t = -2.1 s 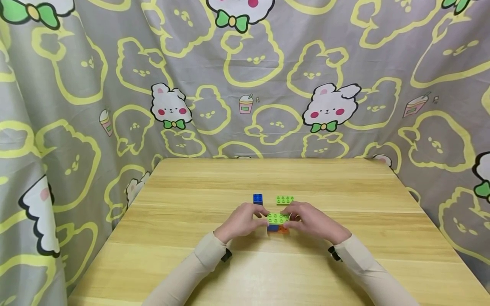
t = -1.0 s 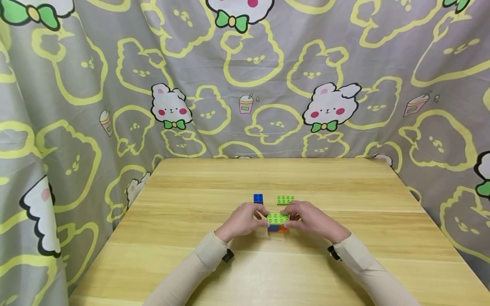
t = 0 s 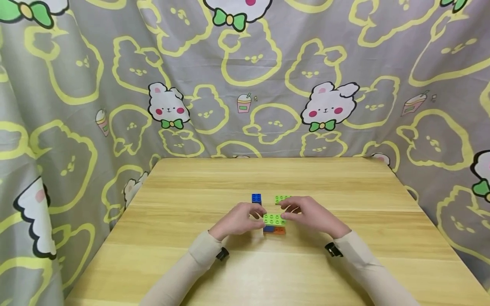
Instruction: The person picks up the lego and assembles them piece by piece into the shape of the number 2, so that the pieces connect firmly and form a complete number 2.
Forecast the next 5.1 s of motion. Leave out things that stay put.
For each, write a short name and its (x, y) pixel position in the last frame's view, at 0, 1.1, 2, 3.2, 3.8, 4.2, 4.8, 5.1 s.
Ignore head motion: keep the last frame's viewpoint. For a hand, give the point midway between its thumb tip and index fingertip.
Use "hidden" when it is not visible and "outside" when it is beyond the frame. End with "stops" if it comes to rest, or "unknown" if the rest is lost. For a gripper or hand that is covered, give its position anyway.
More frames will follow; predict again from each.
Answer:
blue square lego brick: (256, 199) (256, 199) (256, 199) (265, 197) (271, 196) (274, 200) (279, 209) (278, 210)
right hand: (279, 213) (265, 193) (258, 200) (267, 196) (273, 194) (276, 198) (281, 208) (280, 209)

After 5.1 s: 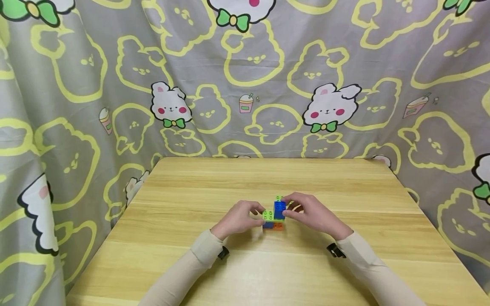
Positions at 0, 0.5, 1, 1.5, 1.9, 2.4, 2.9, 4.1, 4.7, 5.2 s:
left hand: (266, 220) (267, 220) (268, 220) (268, 219) (268, 220) (268, 219) (268, 219) (268, 219) (275, 210) (278, 211)

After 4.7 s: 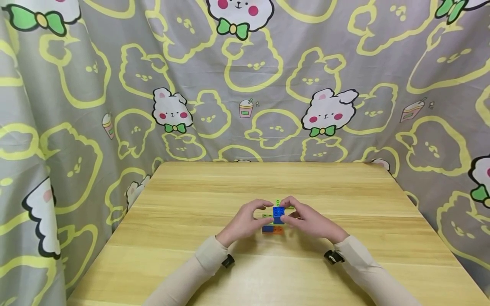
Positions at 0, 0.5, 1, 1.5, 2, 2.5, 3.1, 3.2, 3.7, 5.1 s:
right hand: (281, 215) (283, 216) (283, 216) (282, 217) (282, 217) (283, 217) (283, 217) (283, 217) (281, 216) (290, 192)

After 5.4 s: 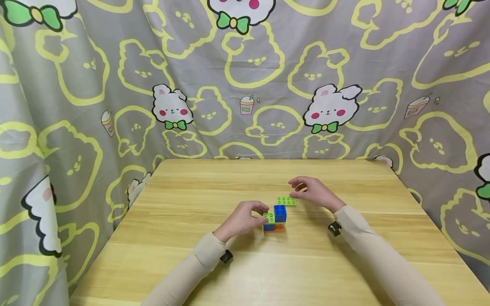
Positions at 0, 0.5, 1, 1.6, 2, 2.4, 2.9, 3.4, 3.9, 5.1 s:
lime green lego plate: (286, 201) (286, 201) (285, 200) (286, 201) (287, 201) (288, 199) (286, 194) (285, 192) (283, 195) (277, 207)
left hand: (270, 217) (270, 217) (270, 219) (271, 220) (272, 220) (272, 219) (268, 209) (267, 204) (271, 217) (270, 221)
right hand: (291, 190) (287, 196) (286, 201) (289, 203) (289, 203) (290, 201) (290, 196) (288, 194) (286, 197) (280, 209)

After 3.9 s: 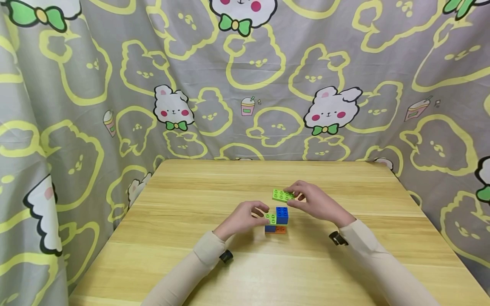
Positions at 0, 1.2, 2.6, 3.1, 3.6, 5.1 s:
lime green lego plate: (283, 196) (278, 207) stops
right hand: (286, 198) (281, 210) stops

